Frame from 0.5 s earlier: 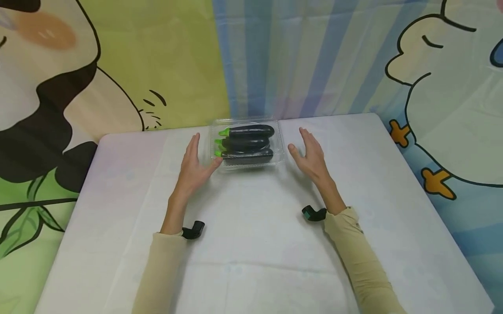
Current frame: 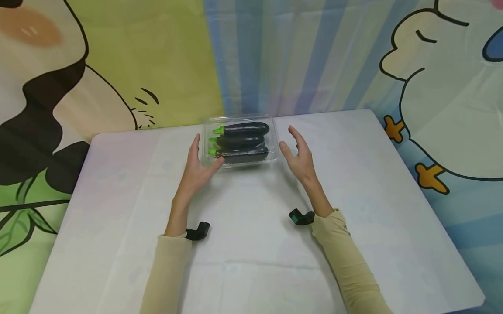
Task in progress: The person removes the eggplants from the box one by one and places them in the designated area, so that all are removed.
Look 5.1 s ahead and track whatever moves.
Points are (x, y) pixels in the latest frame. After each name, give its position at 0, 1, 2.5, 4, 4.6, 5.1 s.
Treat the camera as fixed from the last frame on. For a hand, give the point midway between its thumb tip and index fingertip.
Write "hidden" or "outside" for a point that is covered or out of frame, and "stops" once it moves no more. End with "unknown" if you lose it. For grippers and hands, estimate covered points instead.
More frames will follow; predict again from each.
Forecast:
left hand: (208, 145) (208, 151) (211, 155) (209, 154) (205, 153) (204, 153)
right hand: (284, 133) (276, 146) (271, 151) stops

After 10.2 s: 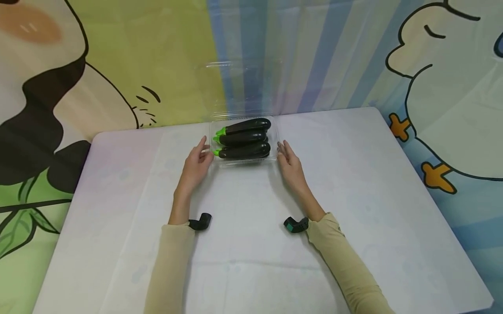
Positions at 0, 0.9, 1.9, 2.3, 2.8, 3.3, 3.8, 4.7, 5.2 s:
dark eggplant with green stem: (244, 151) (244, 151) (244, 151) (244, 151) (242, 151) (244, 150) (248, 147) (264, 139) (281, 131)
right hand: (280, 145) (281, 144) (230, 151) (232, 154) (232, 155) (231, 156) (244, 147) (264, 141) (279, 131)

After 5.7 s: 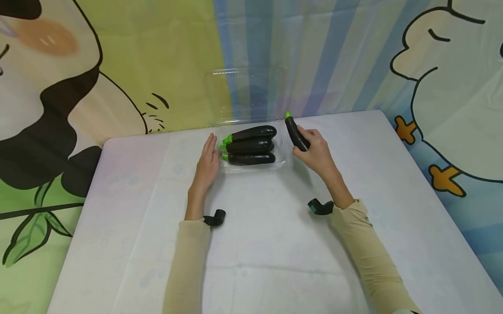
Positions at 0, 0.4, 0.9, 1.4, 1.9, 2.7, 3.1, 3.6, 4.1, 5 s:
right hand: (296, 135) (301, 129) (293, 129) (292, 129) (293, 129) (294, 129) (296, 128) (297, 125) (283, 119) (235, 145)

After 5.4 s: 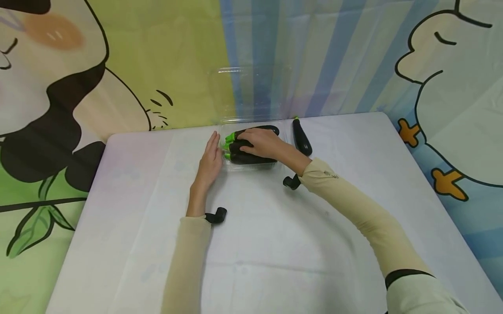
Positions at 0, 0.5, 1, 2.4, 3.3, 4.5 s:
dark eggplant with green stem: (251, 146) (251, 148) (251, 145) (266, 132) (294, 124) (321, 131)
right hand: (237, 145) (237, 148) (236, 148) (262, 130) (293, 124) (320, 127)

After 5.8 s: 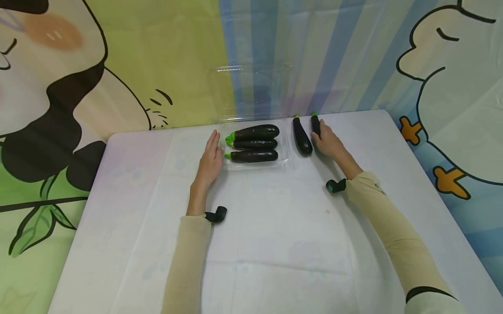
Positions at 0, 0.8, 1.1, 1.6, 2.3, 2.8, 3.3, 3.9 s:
right hand: (317, 125) (315, 122) (307, 121) (293, 124) (272, 128) (255, 126) (244, 129) (241, 133)

